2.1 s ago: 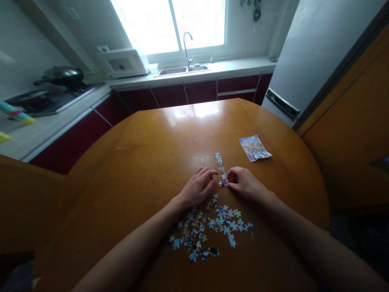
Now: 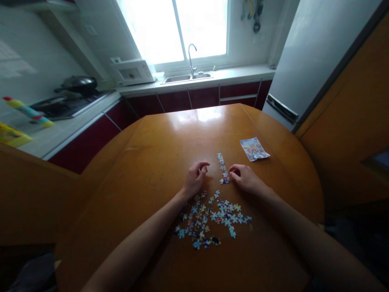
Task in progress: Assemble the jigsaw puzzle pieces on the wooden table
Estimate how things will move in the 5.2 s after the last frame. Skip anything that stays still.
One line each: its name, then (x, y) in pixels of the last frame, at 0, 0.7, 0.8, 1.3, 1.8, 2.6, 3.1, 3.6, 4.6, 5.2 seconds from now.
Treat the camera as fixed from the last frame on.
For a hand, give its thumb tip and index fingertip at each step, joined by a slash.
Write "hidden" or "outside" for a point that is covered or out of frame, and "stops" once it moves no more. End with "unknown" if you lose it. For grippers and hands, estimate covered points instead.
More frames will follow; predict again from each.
right hand: (230, 174)/(228, 175) (233, 172)/(228, 174) (234, 172)/(228, 173) (233, 172)/(228, 174) (228, 174)/(225, 173) (213, 201)/(211, 204) (212, 204)/(211, 207) (211, 246)/(214, 238) (221, 187)/(218, 190) (232, 175)/(230, 176)

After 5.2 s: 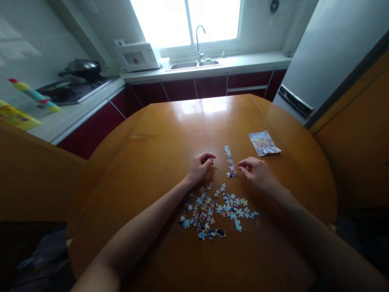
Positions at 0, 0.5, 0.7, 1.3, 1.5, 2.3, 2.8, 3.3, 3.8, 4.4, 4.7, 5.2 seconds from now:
small pale jigsaw piece: (182, 218) (182, 218) (182, 218) (182, 218) (182, 218) (182, 218) (182, 218) (182, 218) (180, 209) (230, 161) (232, 164) (228, 170)
left hand: (212, 160)/(215, 159) (212, 160)/(216, 159) (213, 160)/(216, 159) (212, 159)/(215, 160) (214, 165)/(216, 165) (186, 211)/(191, 212) (185, 212)/(190, 210) unknown
right hand: (240, 168)/(237, 169) (239, 182)/(237, 182) (238, 183)/(236, 184) (236, 177)/(234, 179) (236, 176)/(234, 178) (236, 175)/(234, 178) (236, 175)/(234, 177) (236, 174)/(234, 177) (236, 174)/(234, 177) (233, 163)/(231, 163) (233, 163)/(233, 162) (237, 167)/(233, 167)

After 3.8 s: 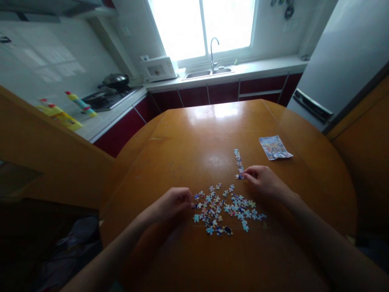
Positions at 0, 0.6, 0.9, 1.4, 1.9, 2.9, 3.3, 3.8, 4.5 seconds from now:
small pale jigsaw piece: (191, 204) (239, 163) (241, 165) (237, 172) stops
left hand: (192, 203)/(190, 204) (239, 163)/(237, 164) (241, 167)/(242, 166) (237, 172)/(237, 173) (237, 173)/(238, 174) (237, 176)/(239, 176) (238, 176)/(241, 176) (236, 172)/(233, 178) (236, 172)/(237, 175)
right hand: (244, 175)/(243, 178) (242, 164)/(240, 164) (242, 164)/(242, 164) (246, 169)/(242, 169) (247, 175)/(240, 176) stops

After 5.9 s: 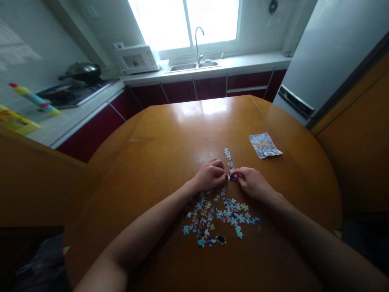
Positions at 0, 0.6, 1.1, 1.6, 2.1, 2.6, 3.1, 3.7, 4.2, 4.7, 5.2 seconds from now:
dark blue and white jigsaw piece: (212, 240) (212, 240) (212, 240) (212, 240) (212, 240) (211, 237) (217, 180) (229, 166) (230, 170) stops
left hand: (228, 176)/(223, 182) (229, 176)/(227, 179) (225, 163)/(226, 167) (213, 207)/(214, 206) (212, 249)/(218, 241) (213, 247)/(212, 242) (219, 182)/(216, 181) (226, 165)/(227, 163) (227, 173)/(229, 172) (229, 176)/(231, 169) (227, 171)/(227, 171)
right hand: (237, 177)/(229, 176) (244, 170)/(238, 171) (247, 165)/(240, 166) (245, 167)/(239, 167) (244, 167)/(238, 168) (244, 167)/(237, 168) (230, 178)/(226, 177) (231, 169)/(231, 172) (231, 170)/(231, 172) (231, 169)/(232, 166) (238, 166)/(236, 169)

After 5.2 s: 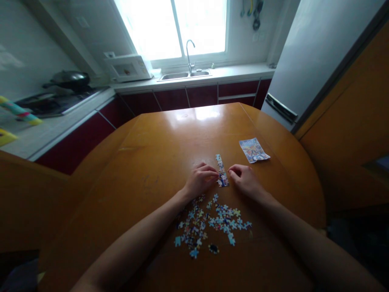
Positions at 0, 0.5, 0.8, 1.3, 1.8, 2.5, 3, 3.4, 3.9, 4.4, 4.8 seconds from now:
left hand: (219, 178)/(219, 178) (220, 180)/(222, 173) (222, 181)/(222, 173) (219, 179)/(220, 177) (217, 178)/(219, 175) (219, 179)/(221, 180) (218, 178)/(222, 179) (209, 174)/(217, 175) (214, 176)/(219, 175) stops
right hand: (230, 172)/(228, 175) (222, 176)/(222, 176) (222, 175)/(224, 175) (229, 170)/(226, 171) (229, 175)/(225, 174) (229, 178)/(224, 177) (228, 177)/(224, 177) (230, 176)/(224, 176) (229, 181)/(224, 182) (228, 187)/(221, 189) (228, 187)/(221, 189)

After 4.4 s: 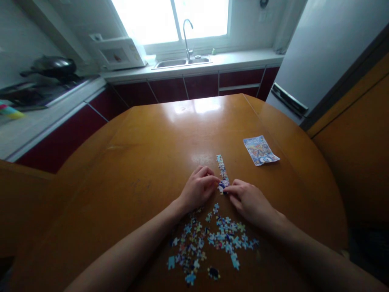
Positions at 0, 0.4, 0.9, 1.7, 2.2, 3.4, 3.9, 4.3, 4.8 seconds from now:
left hand: (215, 183)/(221, 184) (213, 183)/(222, 186) (215, 183)/(223, 184) (205, 181)/(217, 179) (209, 183)/(222, 184) (201, 176)/(210, 170) (198, 173)/(206, 167) (196, 171)/(201, 167) (197, 171)/(202, 167)
right hand: (231, 195)/(223, 197) (230, 195)/(223, 197) (229, 195)/(224, 196) (226, 191)/(230, 196) (232, 183)/(232, 188) (234, 183)/(232, 185) (231, 186)/(230, 188) (229, 188)/(228, 189) (226, 193)/(223, 191)

